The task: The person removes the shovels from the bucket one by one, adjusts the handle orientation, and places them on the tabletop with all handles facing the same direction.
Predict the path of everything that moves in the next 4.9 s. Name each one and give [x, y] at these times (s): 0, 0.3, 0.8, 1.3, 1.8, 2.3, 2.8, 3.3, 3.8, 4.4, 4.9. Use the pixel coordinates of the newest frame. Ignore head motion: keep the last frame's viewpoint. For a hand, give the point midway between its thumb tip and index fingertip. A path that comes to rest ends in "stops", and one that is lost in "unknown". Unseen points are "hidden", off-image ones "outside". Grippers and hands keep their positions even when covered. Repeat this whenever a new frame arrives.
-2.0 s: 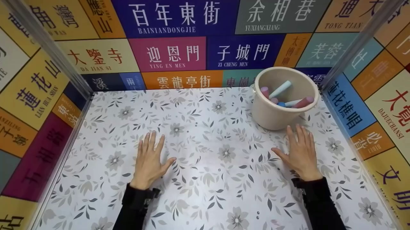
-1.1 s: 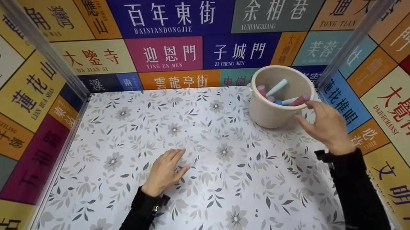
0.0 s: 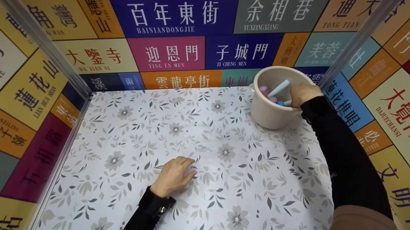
purple toy shovel with pink handle: hidden hidden hidden hidden hidden [306, 100] [325, 96] [310, 98] [267, 119] [228, 148] [223, 152]
left hand: [199, 163] [199, 163] [197, 162] [197, 162] [197, 161] [192, 156] [189, 154] [186, 151] [193, 143] [202, 136] [203, 141]
right hand: [300, 100] [300, 100] [300, 100] [299, 99] [303, 97] [317, 94] [336, 94] [330, 100] [287, 123] [248, 149] [242, 153]

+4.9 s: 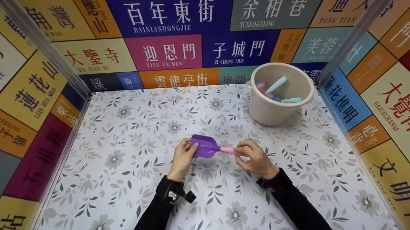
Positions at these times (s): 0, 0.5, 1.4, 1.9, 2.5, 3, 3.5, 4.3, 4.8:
purple toy shovel with pink handle: [221, 149] [219, 147] [219, 150] [220, 151] [220, 152] [235, 147] [278, 148] [337, 149] [337, 147]
left hand: [201, 139] [199, 137] [203, 139] [204, 140] [204, 140] [204, 141] [185, 147] [169, 152] [169, 152]
right hand: [240, 149] [237, 149] [228, 149] [227, 150] [228, 150] [243, 145] [281, 147] [335, 150] [338, 149]

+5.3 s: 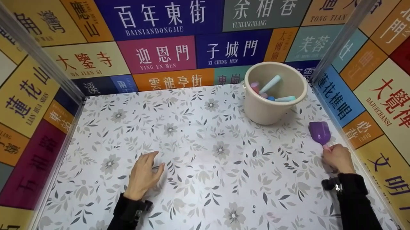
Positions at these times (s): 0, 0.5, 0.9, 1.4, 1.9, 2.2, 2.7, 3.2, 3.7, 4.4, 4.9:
purple toy shovel with pink handle: [324, 146] [323, 147] [321, 137] stops
purple toy shovel with pink handle: [256, 88] [256, 88] [256, 88] [256, 88] [256, 88] [256, 88] [256, 88] [255, 88] [255, 87] [259, 86] [266, 83]
left hand: [165, 155] [164, 155] [165, 154] [176, 152] [190, 156] [197, 156] [208, 157] [212, 159] [212, 160] [208, 161] [203, 160]
right hand: [331, 147] [332, 146] [331, 140] [314, 128] [298, 111] [284, 92] [262, 81] [259, 86] [255, 87] [261, 86] [278, 75]

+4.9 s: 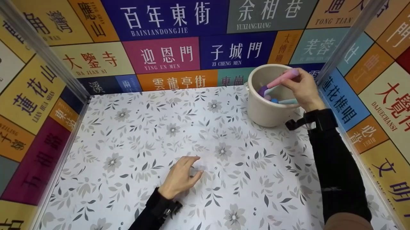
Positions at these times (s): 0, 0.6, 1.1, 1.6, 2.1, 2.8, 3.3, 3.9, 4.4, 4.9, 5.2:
purple toy shovel with pink handle: [270, 86] [290, 79] [296, 95] [261, 123] [231, 151] [226, 167] [223, 162] [209, 156] [212, 156] [217, 161] [218, 163]
left hand: [204, 161] [201, 161] [200, 161] [207, 155] [220, 155] [224, 173] [217, 168] [198, 154] [204, 152] [210, 155] [211, 157]
right hand: [282, 77] [309, 70] [313, 78] [270, 108] [238, 139] [231, 158] [232, 150] [247, 134] [232, 145] [225, 159] [226, 162]

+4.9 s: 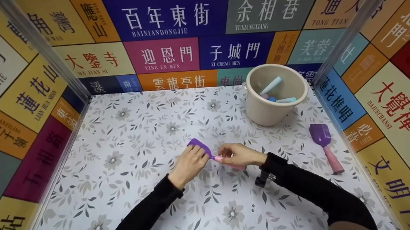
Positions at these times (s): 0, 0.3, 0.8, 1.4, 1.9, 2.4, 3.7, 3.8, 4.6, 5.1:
purple toy shovel with pink handle: [216, 158] [217, 160] [219, 163] [220, 162] [237, 151] [275, 149] [300, 148] stops
left hand: [209, 152] [210, 154] [211, 155] [213, 154] [200, 153] [178, 157] [166, 160] stops
right hand: [224, 156] [224, 160] [225, 162] [225, 160] [243, 149] [280, 148] [305, 147] stops

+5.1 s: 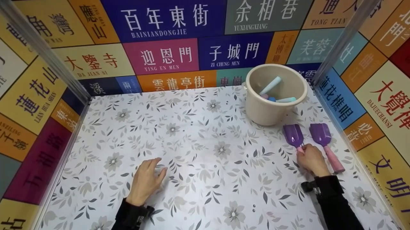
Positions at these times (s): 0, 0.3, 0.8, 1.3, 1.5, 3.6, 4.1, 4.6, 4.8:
toy shovel with light blue handle: [285, 100] [285, 100] [285, 100] [285, 100] [285, 100] hidden hidden [274, 98] [275, 97]
left hand: [167, 161] [167, 161] [169, 156] [186, 153] [198, 154] [223, 166] stops
right hand: [304, 148] [304, 147] [302, 141] [297, 134] [297, 123] unknown

